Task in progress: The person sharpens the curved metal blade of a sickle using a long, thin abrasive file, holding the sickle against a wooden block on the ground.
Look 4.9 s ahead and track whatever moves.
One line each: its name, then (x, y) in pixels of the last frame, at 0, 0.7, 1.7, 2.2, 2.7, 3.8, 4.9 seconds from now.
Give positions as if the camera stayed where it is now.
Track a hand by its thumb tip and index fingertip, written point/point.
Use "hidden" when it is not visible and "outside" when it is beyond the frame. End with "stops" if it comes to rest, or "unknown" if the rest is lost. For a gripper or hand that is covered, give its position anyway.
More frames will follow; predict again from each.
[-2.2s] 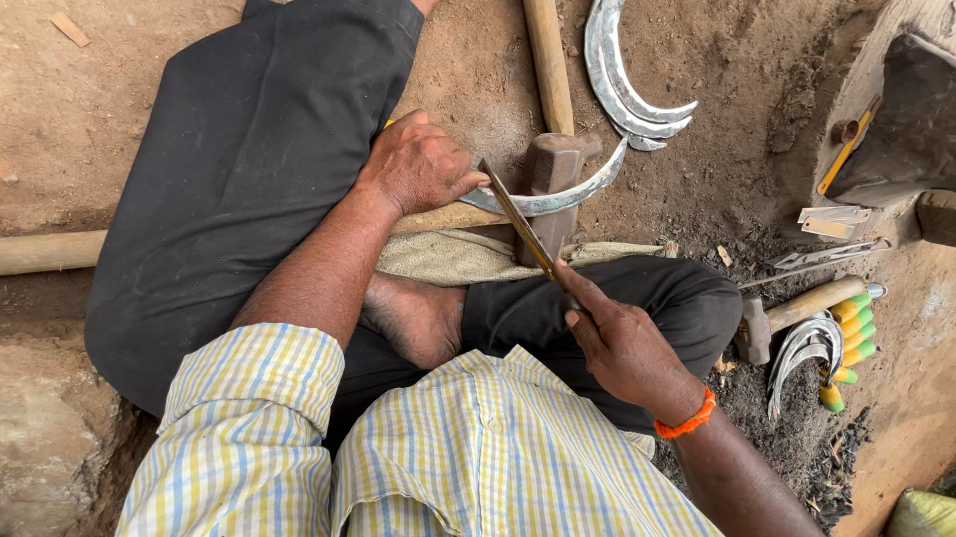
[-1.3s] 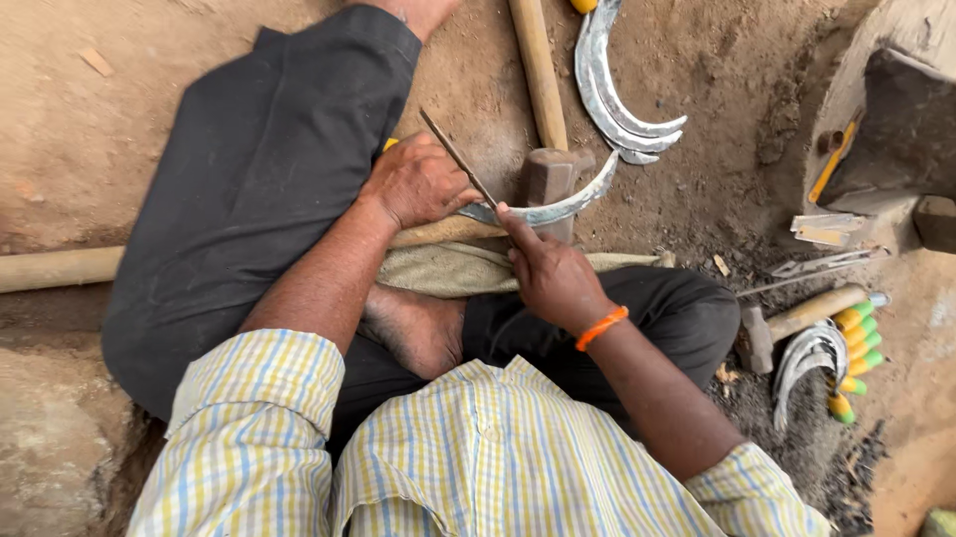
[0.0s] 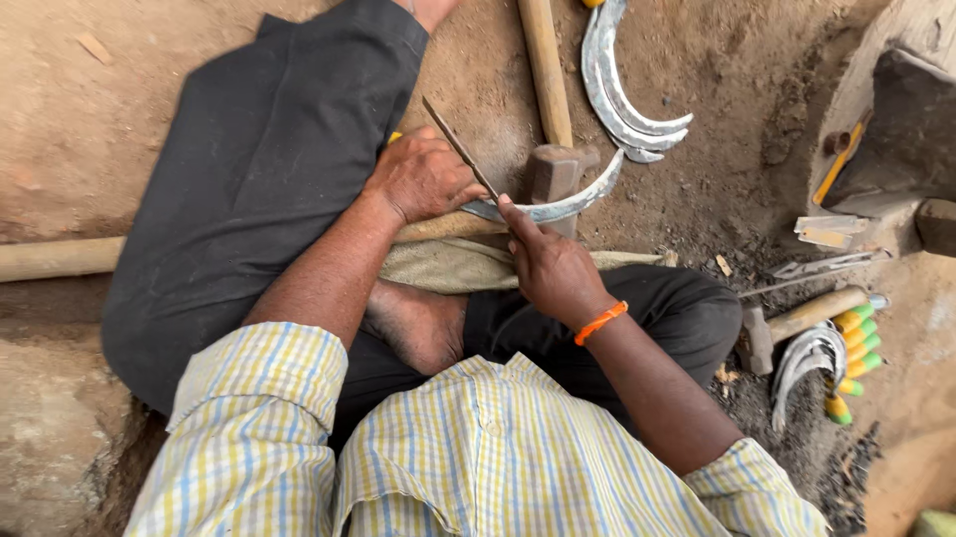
long thin metal file: (468, 160) (528, 231) (477, 174) (531, 235) (491, 180) (533, 232) (535, 230)
right hand: (522, 244)/(513, 194) (571, 321)/(568, 262) (517, 251)/(506, 197) (577, 319)/(568, 263) (532, 262)/(524, 212) (579, 322)/(573, 263) (582, 313)/(576, 259)

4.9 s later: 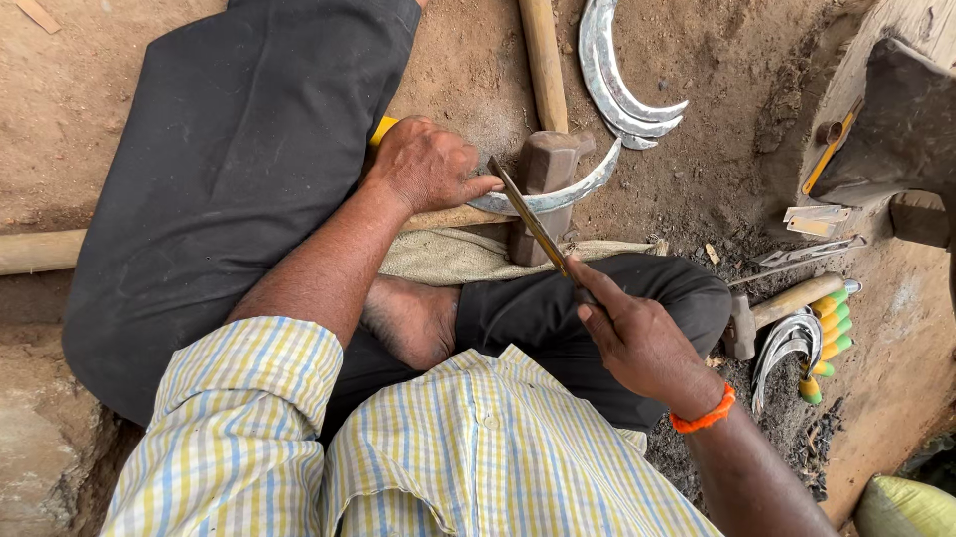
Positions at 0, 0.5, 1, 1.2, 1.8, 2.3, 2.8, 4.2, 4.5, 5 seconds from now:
sickle with yellow-green handle: (499, 204) (498, 200) (497, 214) (499, 204) (501, 202) (493, 210) (497, 204) (492, 203) (484, 195) (459, 149)
long thin metal file: (533, 224) (493, 169) (478, 161) (528, 190) (499, 181) (472, 156) (533, 223) (637, 139) (623, 137) (672, 141)
left hand: (499, 189)/(453, 173) (498, 192)/(457, 177) (494, 187)/(459, 176) (491, 181)/(455, 175) (489, 189)/(456, 179) (496, 193)/(463, 181) (495, 188)/(456, 173) (494, 167)/(462, 165) (482, 167)/(465, 153) (454, 159)/(453, 150)
right hand: (579, 308)/(573, 254) (538, 261)/(534, 209) (522, 243)/(508, 185) (571, 278)/(566, 222) (539, 267)/(534, 215) (517, 241)/(506, 186) (578, 315)/(574, 257) (597, 248)/(621, 194) (583, 229)/(612, 192) (599, 221)/(627, 187)

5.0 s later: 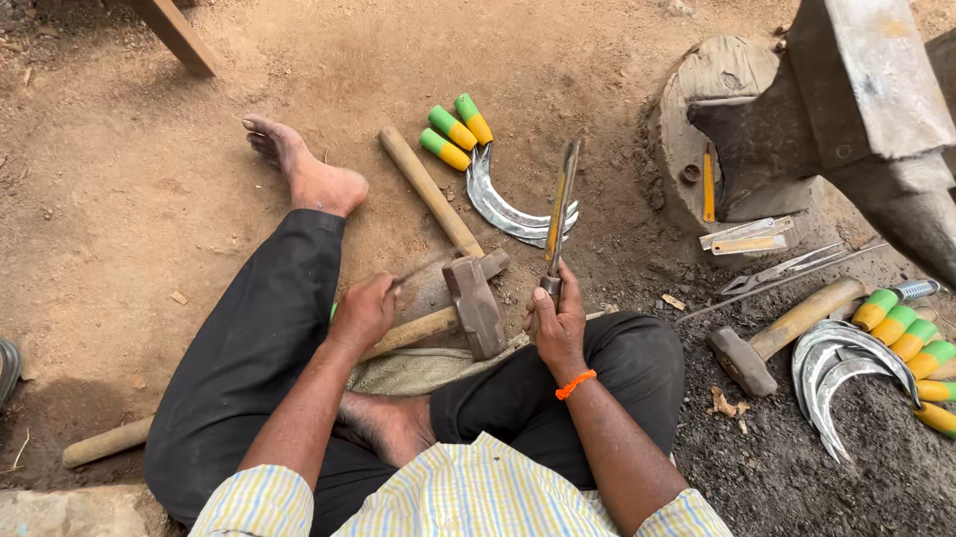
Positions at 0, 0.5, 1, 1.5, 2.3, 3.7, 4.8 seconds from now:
sickle with yellow-green handle: (403, 279) (526, 75) (539, 127) (444, 270) (400, 306) (438, 312) (446, 319)
long thin metal file: (560, 213) (544, 220) (540, 229) (568, 216) (542, 213) (473, 318) (457, 316)
left hand: (401, 286)/(400, 281) (502, 188)/(514, 172) (511, 225)/(525, 201) (424, 285)/(428, 274) (360, 304)/(364, 273) (446, 298)/(421, 300) (454, 308)/(429, 304)
right hand: (535, 292)/(553, 259) (530, 294)/(548, 261) (529, 303)/(543, 272) (544, 280)/(550, 260) (528, 289)/(547, 255) (513, 376)/(510, 334) (502, 383)/(490, 339)

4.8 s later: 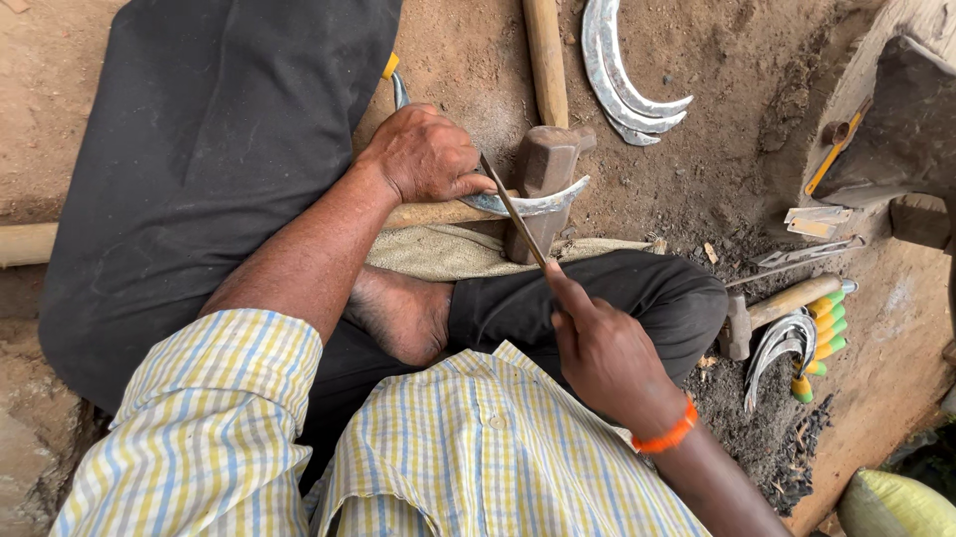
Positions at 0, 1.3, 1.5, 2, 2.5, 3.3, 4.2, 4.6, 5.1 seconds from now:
long thin metal file: (517, 218) (537, 231) (498, 174) (502, 153) (536, 238) (487, 167) (499, 181) (501, 195) (538, 241)
left hand: (490, 189)/(452, 167) (490, 182)/(446, 165) (494, 184)/(447, 166) (491, 183)/(449, 165) (495, 191)/(449, 168) (498, 182)/(455, 170) (501, 182)/(499, 110) (501, 176)/(499, 92) (494, 189)/(496, 78)
right hand: (559, 324)/(556, 265) (585, 321)/(577, 263) (544, 263)/(535, 211) (553, 249)/(548, 191) (578, 333)/(576, 274) (547, 272)/(541, 218) (542, 273)/(535, 221) (553, 290)/(544, 236) (579, 333)/(578, 274)

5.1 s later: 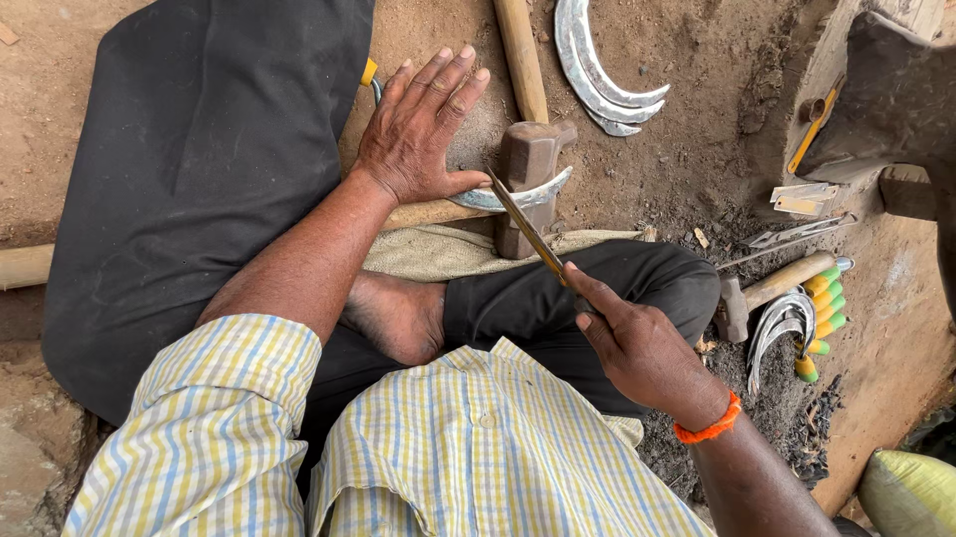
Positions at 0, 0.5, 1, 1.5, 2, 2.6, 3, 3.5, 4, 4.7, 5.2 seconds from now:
long thin metal file: (530, 234) (489, 171) (501, 172) (532, 229) (521, 220) (530, 229) (529, 227) (517, 214) (493, 182) (523, 235) (487, 177)
left hand: (486, 186)/(483, 77) (499, 172)/(495, 85) (492, 182)/(492, 84) (490, 190)/(497, 87) (493, 167)/(488, 86) (495, 188)/(492, 70) (493, 188)/(496, 79) (489, 163)/(488, 83) (493, 173)/(495, 90) (486, 191)/(493, 84) (496, 169)/(497, 89)
right hand: (574, 322)/(571, 265) (531, 256)/(524, 208) (547, 251)/(538, 198) (579, 318)/(574, 259) (571, 316)/(559, 259) (578, 317)/(571, 259) (577, 321)/(571, 259) (563, 309)/(554, 245) (545, 269)/(531, 220) (567, 328)/(562, 268) (529, 269)/(523, 216)

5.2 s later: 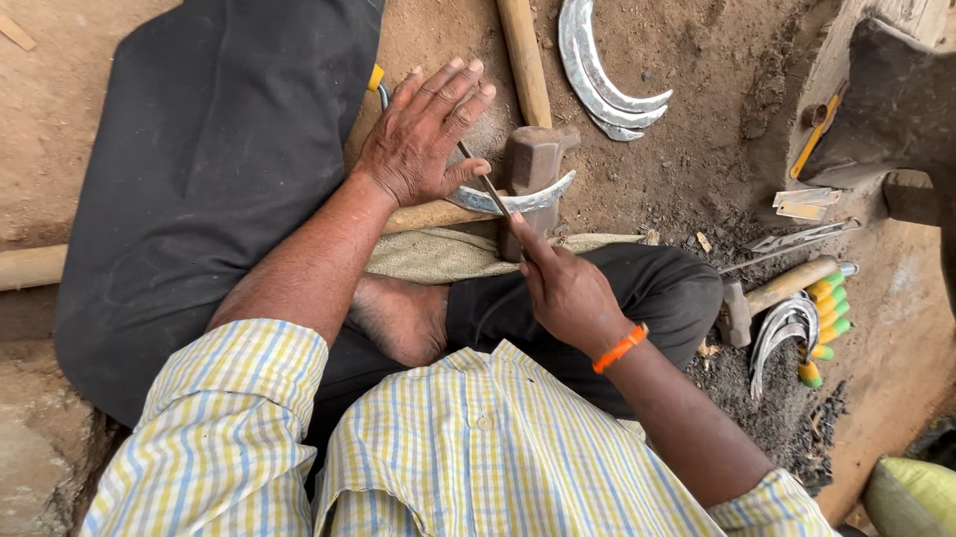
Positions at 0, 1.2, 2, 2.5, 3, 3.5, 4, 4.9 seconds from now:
long thin metal file: (482, 176) (521, 233) (507, 176) (527, 233) (503, 205) (522, 189) (520, 234) (521, 218)
left hand: (491, 168)/(491, 89) (487, 193)/(491, 87) (495, 180)/(492, 84) (490, 189)/(498, 84) (494, 163)/(496, 85) (484, 185)/(495, 86) stops
right hand: (525, 267)/(518, 214) (564, 323)/(559, 258) (544, 251)/(533, 195) (570, 325)/(569, 266) (549, 296)/(540, 240) (574, 278)/(567, 222) (563, 326)/(558, 267) (571, 305)/(565, 249)

